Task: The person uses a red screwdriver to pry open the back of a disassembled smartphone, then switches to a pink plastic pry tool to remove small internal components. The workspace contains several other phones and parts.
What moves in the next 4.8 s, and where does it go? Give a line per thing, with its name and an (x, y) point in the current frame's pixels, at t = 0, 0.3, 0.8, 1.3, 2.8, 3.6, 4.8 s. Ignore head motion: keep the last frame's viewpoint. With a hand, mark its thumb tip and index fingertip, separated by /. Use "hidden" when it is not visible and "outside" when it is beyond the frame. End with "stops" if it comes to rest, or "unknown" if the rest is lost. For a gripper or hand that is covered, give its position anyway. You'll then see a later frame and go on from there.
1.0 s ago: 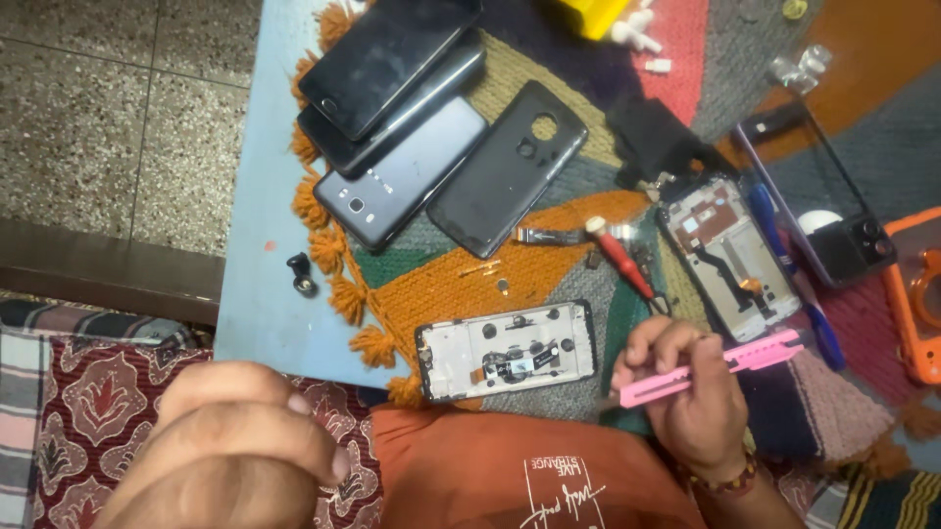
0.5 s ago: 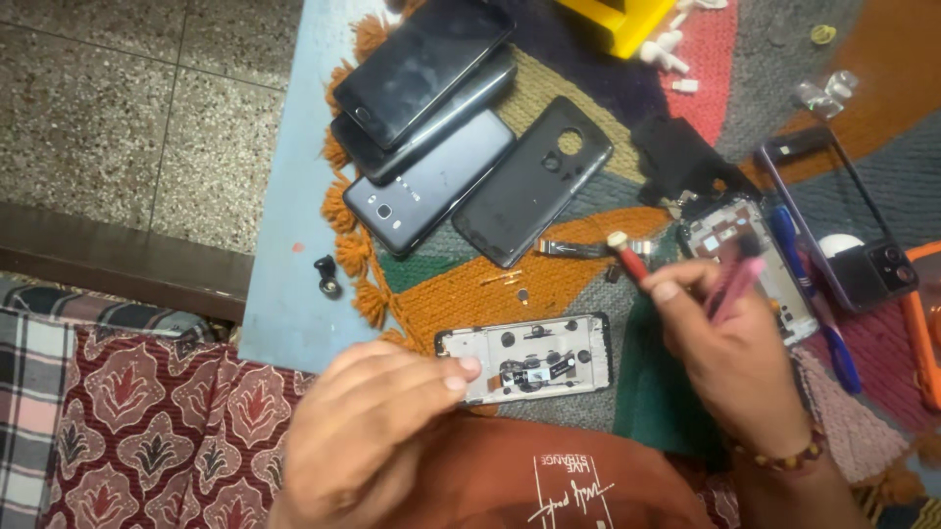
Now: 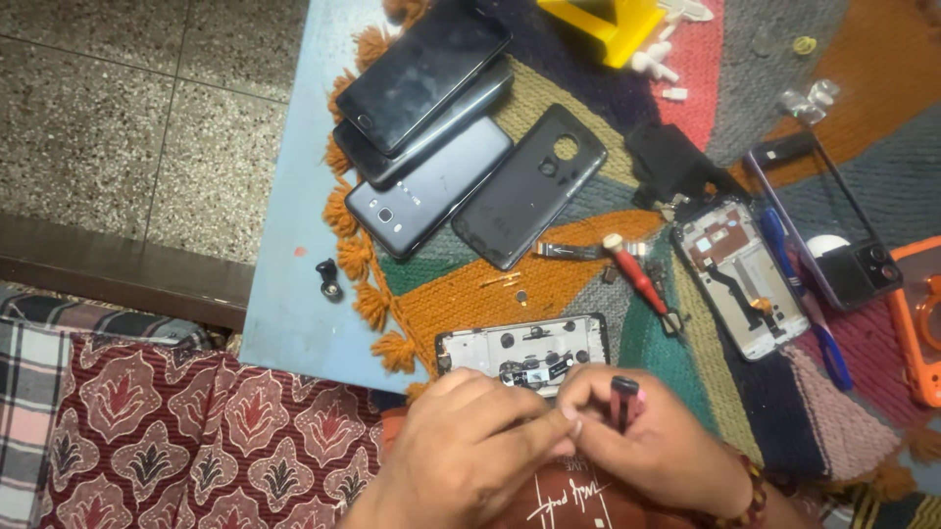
pink utility knife: (623, 403) (644, 392) (656, 405) (677, 426) (678, 309) (622, 318) (625, 379)
left hand: (566, 450)/(565, 425) (569, 463)/(574, 439) (584, 507)/(577, 476) (572, 481)/(563, 449) (431, 365)/(424, 350) (485, 418)/(475, 352) (485, 415)/(478, 356)
right hand: (577, 421)/(576, 428) (576, 442)/(571, 436) (602, 484)/(587, 471) (679, 488)/(561, 455) (631, 322)/(626, 317) (604, 327)/(608, 310) (613, 368)/(597, 323)

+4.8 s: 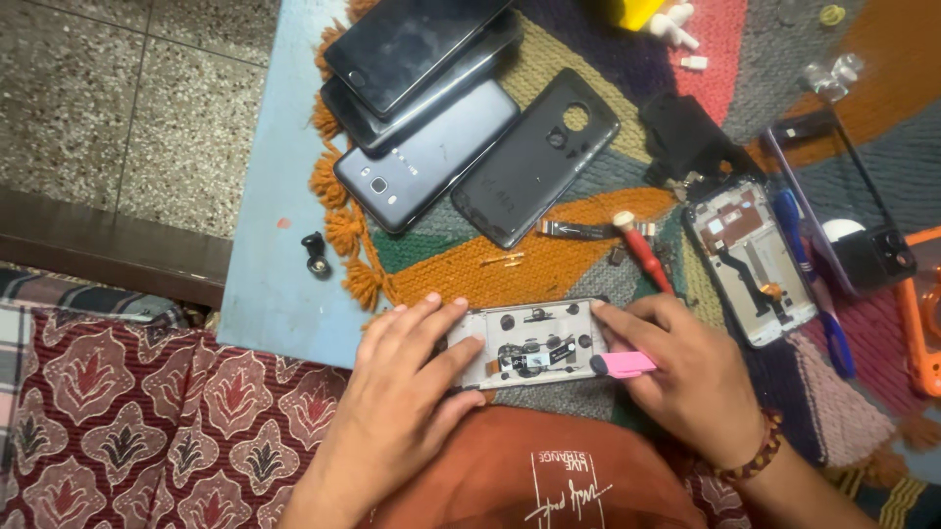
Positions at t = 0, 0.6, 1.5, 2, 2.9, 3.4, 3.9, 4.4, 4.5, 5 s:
pink utility knife: (623, 364) (629, 361) (675, 328) (711, 342) (613, 284) (528, 264) (585, 281) (651, 325) (644, 327) (640, 354)
opened phone frame with silver plate and black round spots: (523, 344) (523, 344) (523, 344) (523, 344) (523, 344) (523, 344) (529, 338) (550, 328) stops
tiny gold button strip: (503, 259) (503, 259) (503, 259) (503, 259) (503, 259) (522, 297) (541, 334) (559, 371) (555, 376) (551, 373)
left hand: (480, 401)/(474, 339) outside/(422, 494) (489, 516)/(480, 477) (595, 407)/(582, 378) (401, 367)/(414, 386) (451, 410)/(434, 338) (484, 388)/(476, 311) (536, 397)/(531, 353) (534, 399)/(535, 373) (539, 393)/(548, 334)
right hand: (611, 354)/(597, 307) (605, 345)/(600, 308) (624, 330)/(629, 315) (696, 358)/(626, 368) (579, 289)/(573, 273) (540, 272)/(518, 244) (563, 304)/(565, 290) (586, 363)/(582, 372) (581, 368)/(578, 379) (569, 388)/(566, 376)

